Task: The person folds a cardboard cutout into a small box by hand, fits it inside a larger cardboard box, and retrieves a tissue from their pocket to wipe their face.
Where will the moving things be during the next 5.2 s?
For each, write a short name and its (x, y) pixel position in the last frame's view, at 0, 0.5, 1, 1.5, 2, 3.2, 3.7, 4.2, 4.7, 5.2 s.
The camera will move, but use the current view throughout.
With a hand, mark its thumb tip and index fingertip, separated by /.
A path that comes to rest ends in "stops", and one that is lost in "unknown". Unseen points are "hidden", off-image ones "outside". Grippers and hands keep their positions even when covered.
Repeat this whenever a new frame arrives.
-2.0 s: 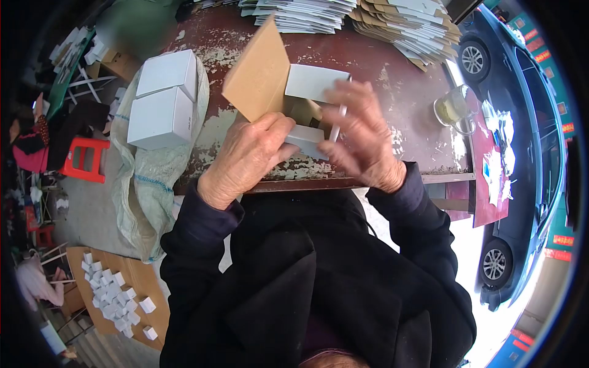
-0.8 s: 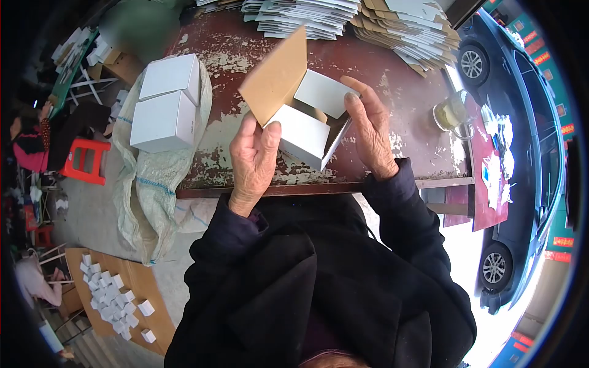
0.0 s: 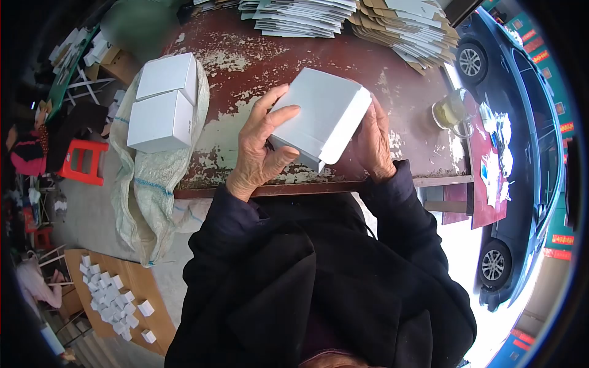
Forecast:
white cardboard box with brown interior: (318, 118) (309, 119) (305, 125) (294, 126) (295, 124) (295, 127) (296, 128) (294, 125) (295, 131) (294, 132)
left hand: (307, 153)/(300, 107) (305, 155)/(290, 108) (281, 128)/(269, 94) (266, 111)/(259, 89) (265, 99)/(268, 87) (269, 103)/(273, 93) (272, 100)/(276, 88) (271, 96)/(276, 87) (270, 101)/(275, 94) (269, 103)/(280, 98)
right hand: (366, 98)/(346, 80) (343, 104)/(340, 81) (330, 118)/(338, 85) (313, 117)/(331, 81) (317, 101)/(313, 76) (317, 94)/(313, 90) (312, 95)/(308, 94) (312, 91)/(305, 90) (307, 97)/(302, 98) (307, 98)/(300, 101)

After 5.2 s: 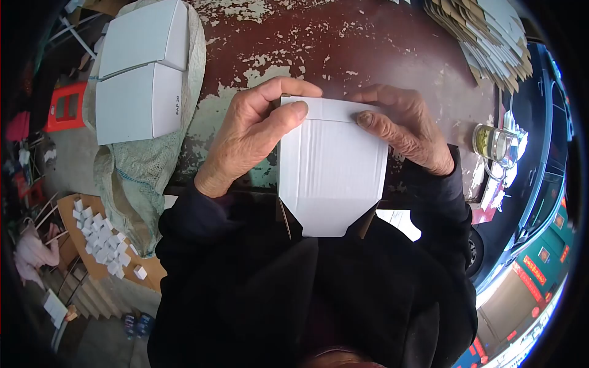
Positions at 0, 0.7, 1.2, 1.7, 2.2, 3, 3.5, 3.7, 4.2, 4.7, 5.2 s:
white cardboard box with brown interior: (331, 164) (332, 163) (331, 164) (332, 162) (329, 178) (331, 186) (322, 166) (321, 150) (326, 136) (330, 142) (332, 144)
left hand: (302, 110)/(318, 97) (306, 102)/(326, 100) (309, 112)/(328, 108) (311, 122)/(318, 78) (303, 148)/(318, 127) (293, 147)/(312, 130) (284, 111)/(297, 88) (280, 91)/(281, 63) (292, 122)/(293, 64) (310, 139)/(303, 73) (298, 138)/(289, 70)
right hand: (361, 118)/(347, 109) (361, 114)/(343, 109) (361, 109)/(342, 105) (362, 105)/(343, 100) (357, 157)/(344, 126) (351, 242)/(350, 191) (340, 224)/(346, 149) (358, 187)/(358, 103) (375, 117)/(348, 82) (361, 137)/(359, 81) (379, 144)/(376, 101)

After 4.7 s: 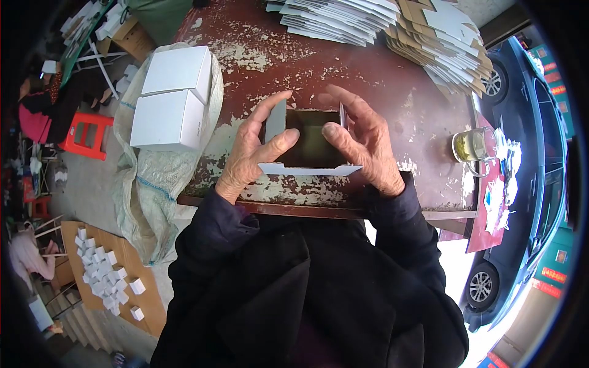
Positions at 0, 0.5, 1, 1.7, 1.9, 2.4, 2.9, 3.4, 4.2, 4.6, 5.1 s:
white cardboard box with brown interior: (310, 140) (311, 140) (309, 142) (307, 153) (307, 155) (303, 156) (303, 157) (302, 157) (305, 154) stops
left hand: (295, 138)/(290, 97) (286, 135)/(280, 95) (280, 133)/(280, 99) (275, 142)/(279, 99) (269, 151)/(279, 100) (251, 161)/(274, 107) (275, 166)/(270, 113) (274, 158)/(267, 114) (278, 186)/(284, 172) (281, 185)/(288, 175) (294, 188)/(297, 176)
right hand: (329, 128)/(325, 95) (344, 133)/(337, 105) (338, 173)/(338, 111) (334, 161)/(342, 131) (335, 159)/(340, 132) (335, 155)/(334, 130) (333, 159)/(336, 110) (334, 167)/(360, 131) (302, 195)/(293, 180) (318, 193)/(308, 178) (320, 193)/(312, 179)

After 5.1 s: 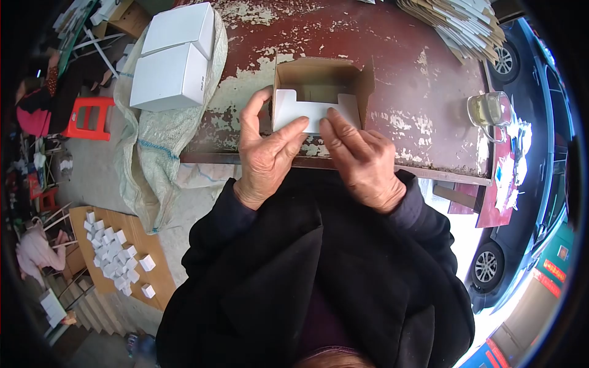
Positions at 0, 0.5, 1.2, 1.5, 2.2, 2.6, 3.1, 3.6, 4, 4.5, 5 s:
white cardboard box with brown interior: (318, 97) (318, 96) (317, 90) (322, 94) (320, 86) (320, 86) (319, 85) (319, 81) (307, 78) (307, 70) (309, 58)
left hand: (305, 134)/(309, 119) (292, 133)/(296, 118) (289, 126)/(297, 114) (301, 129)/(312, 118) (309, 121)/(313, 110) (299, 121)/(304, 112) (288, 121)/(293, 109) (300, 121)/(303, 108) (294, 117)/(300, 106) (306, 109)/(296, 98) (315, 90)/(295, 77)
right hand: (334, 141)/(326, 123) (350, 141)/(341, 120) (349, 138)/(341, 114) (336, 137)/(327, 113) (337, 128)/(327, 104) (343, 127)/(338, 105) (350, 127)/(344, 105) (345, 127)/(340, 105) (331, 126)/(324, 103) (322, 140)/(313, 123) (350, 38)/(360, 5)

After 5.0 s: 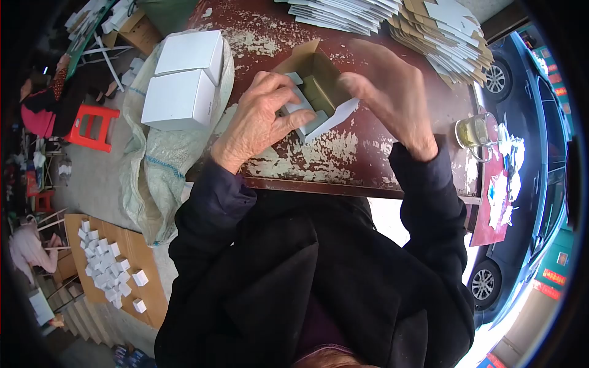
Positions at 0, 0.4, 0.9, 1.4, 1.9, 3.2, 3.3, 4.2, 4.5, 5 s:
white cardboard box with brown interior: (308, 92) (314, 88) (318, 89) (315, 87) (317, 87) (316, 87) (316, 87) (316, 86) (314, 81) (312, 91)
left hand: (313, 122)/(295, 108) (333, 125)/(314, 120) (324, 114)/(320, 110) (319, 123)/(323, 112) (312, 133)/(319, 123) (312, 129)/(318, 122) (316, 128)/(322, 121) (322, 125)/(326, 118) (322, 125)/(323, 113) (308, 67)/(305, 46)
right hand: (343, 78)/(354, 46) (331, 78)/(327, 56) (347, 75)/(348, 45) (344, 128)/(338, 113) (335, 132)/(330, 117) (347, 129)/(340, 113) (344, 130)/(338, 112) (342, 132)/(335, 111) (337, 132)/(327, 113) (328, 131)/(329, 115)

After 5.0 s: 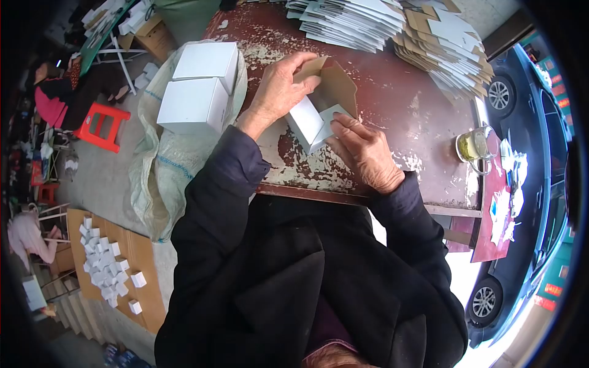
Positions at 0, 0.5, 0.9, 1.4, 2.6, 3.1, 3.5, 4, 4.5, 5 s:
white cardboard box with brown interior: (319, 104) (316, 118) (321, 121) (323, 119) (340, 115) (338, 111) (337, 110) (337, 110) (337, 114) (327, 110)
left hand: (316, 81)/(314, 62) (287, 115)/(295, 90) (307, 139)/(307, 112) (303, 151)/(312, 116) (315, 146)/(324, 134) (316, 143)/(325, 134) (320, 144)/(329, 134) (315, 143)/(326, 132) (316, 139)/(318, 127) (305, 117)/(302, 100)
right hand: (333, 141)/(334, 126) (338, 134)/(341, 119) (343, 123)/(334, 101) (344, 119)/(332, 96) (340, 155)/(339, 144) (338, 149)/(337, 142) (333, 146)/(329, 138) (331, 147)/(333, 140) (349, 132)/(357, 106) (351, 108)/(348, 99)

